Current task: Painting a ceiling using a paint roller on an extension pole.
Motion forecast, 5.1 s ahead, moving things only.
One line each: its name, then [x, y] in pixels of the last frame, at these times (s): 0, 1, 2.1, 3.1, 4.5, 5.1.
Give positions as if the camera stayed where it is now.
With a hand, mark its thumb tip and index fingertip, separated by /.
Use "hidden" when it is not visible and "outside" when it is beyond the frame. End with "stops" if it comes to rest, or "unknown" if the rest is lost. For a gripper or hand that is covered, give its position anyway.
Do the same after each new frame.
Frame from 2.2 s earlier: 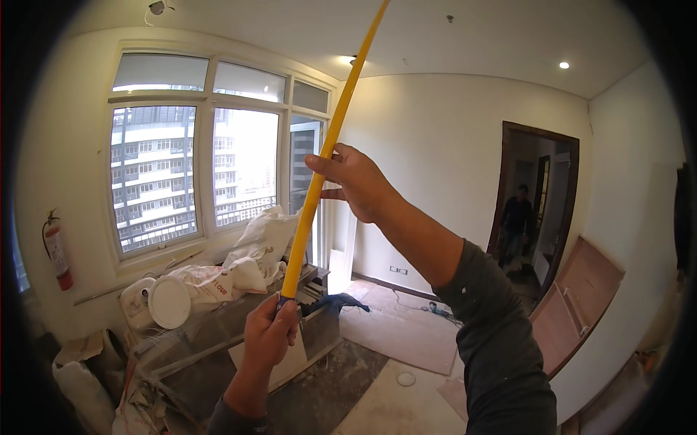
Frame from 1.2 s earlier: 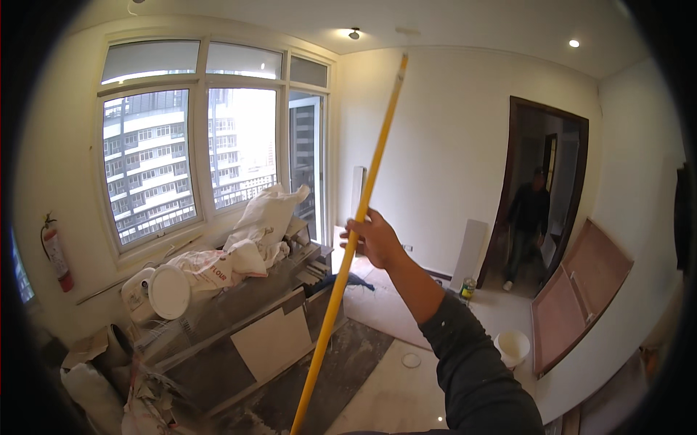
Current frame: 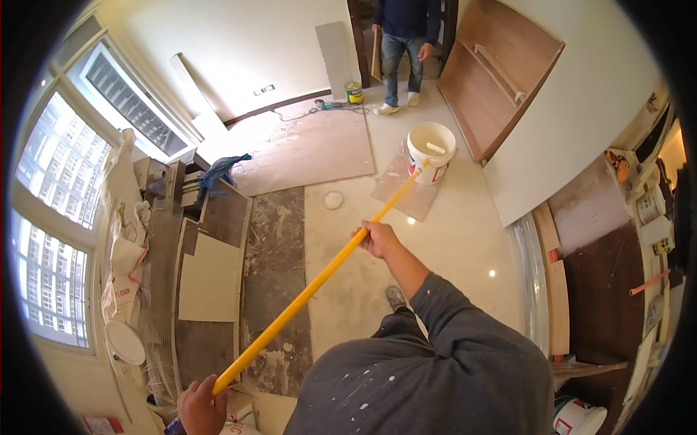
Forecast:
paint roller on yellow extension pole: [357, 239] [360, 136] [356, 133] [381, 203] [369, 306] [379, 291]
left hand: [224, 399]/[214, 381] [243, 151]/[238, 137] [222, 110]/[228, 95] [250, 263]/[242, 237] [296, 431]/[283, 428] [295, 420]/[281, 416]
right hand: [361, 222]/[359, 227] [374, 144]/[372, 148] [369, 155]/[366, 159] [380, 210]/[378, 213] [372, 277]/[373, 277] [378, 271]/[378, 272]

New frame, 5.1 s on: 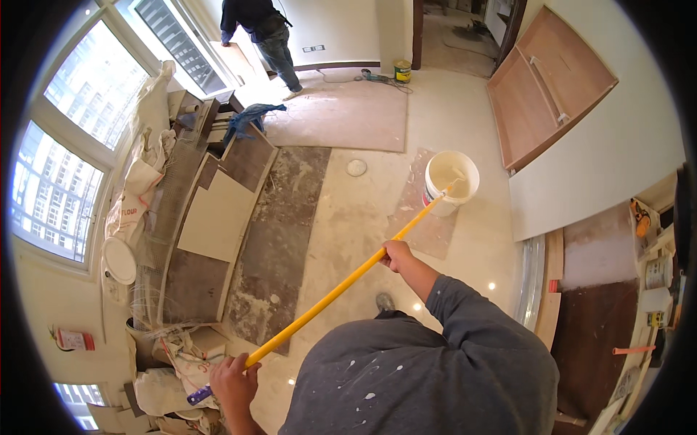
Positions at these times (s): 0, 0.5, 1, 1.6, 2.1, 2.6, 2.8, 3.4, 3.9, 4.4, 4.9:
paint roller on yellow extension pole: [372, 261] [370, 258] [361, 264] [332, 281] [156, 178] hidden hidden hidden hidden hidden hidden
left hand: [254, 367]/[242, 359] [253, 364]/[240, 356] [247, 373]/[235, 366] [216, 401]/[211, 398] [255, 401]/[252, 402] [175, 409]/[175, 406] [148, 408]/[147, 400] [89, 335]/[95, 330] [59, 210]/[72, 210] [85, 268]/[96, 264] [135, 405]/[140, 398]
right hand: [379, 243]/[379, 244] [378, 239]/[378, 240] [373, 243]/[373, 243] [345, 255]/[341, 254] [159, 142]/[169, 132] unknown

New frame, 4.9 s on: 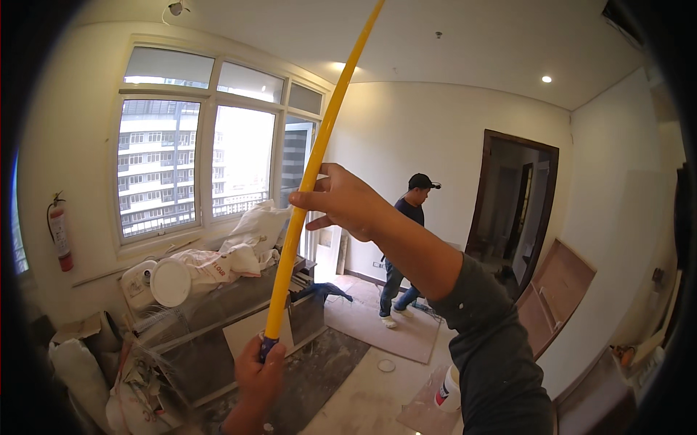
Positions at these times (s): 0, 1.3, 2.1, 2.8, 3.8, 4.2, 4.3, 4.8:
paint roller on yellow extension pole: [321, 144] [384, 139] [338, 147] [306, 141] [380, 143] [385, 140] [381, 141] [341, 156]
left hand: [278, 342]/[276, 346] [367, 209]/[362, 215] [306, 295]/[305, 298] [265, 298]/[266, 305] [361, 216]/[356, 220] [366, 219]/[362, 225] [360, 227]/[357, 233] [308, 301]/[305, 306]
right hand: [290, 194]/[311, 174] [367, 149]/[368, 154] [308, 216]/[321, 202] [273, 195]/[282, 192] [363, 157]/[364, 162] [367, 158]/[369, 162] [362, 163]/[365, 165] [309, 217]/[326, 197]

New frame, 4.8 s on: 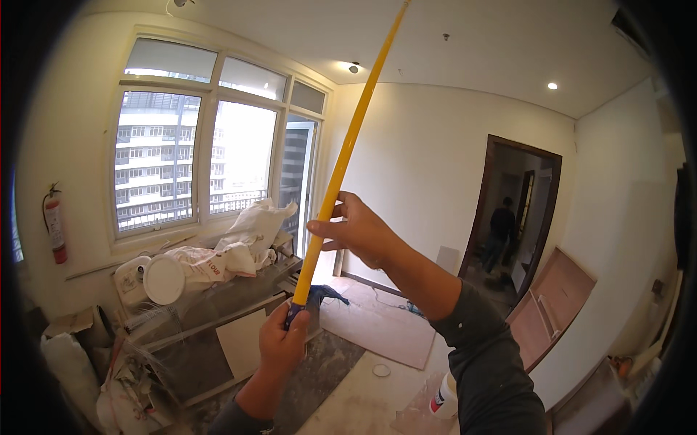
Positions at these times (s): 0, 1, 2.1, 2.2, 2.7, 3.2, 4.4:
paint roller on yellow extension pole: [345, 156] [358, 144] [367, 222] [372, 247] [369, 399] [416, 375] [429, 329]
left hand: [304, 310]/[301, 315] [319, 275]/[318, 284] [300, 377]/[292, 372] [275, 419]/[271, 416] outside/[224, 428] [321, 364]/[323, 349] [386, 284]/[383, 278]
right hand: [308, 221]/[327, 199] [333, 174]/[338, 173] [366, 211]/[366, 209] [371, 240]/[373, 237] [370, 397]/[368, 396] [413, 382]/[407, 384] [432, 353]/[430, 354]

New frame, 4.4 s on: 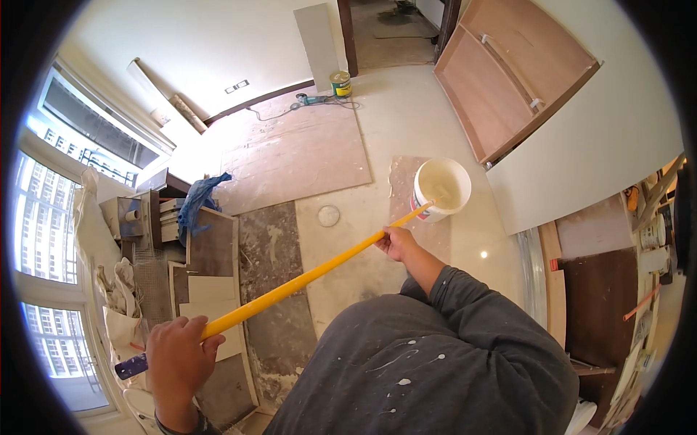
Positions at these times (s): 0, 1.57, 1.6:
paint roller on yellow extension pole: [362, 246] [425, 108] [424, 108]
left hand: [219, 337]/[202, 325] [329, 70]/[318, 59] [324, 68]/[313, 55]
right hand: [384, 224]/[380, 226] [416, 131]/[413, 135] [415, 132]/[412, 136]

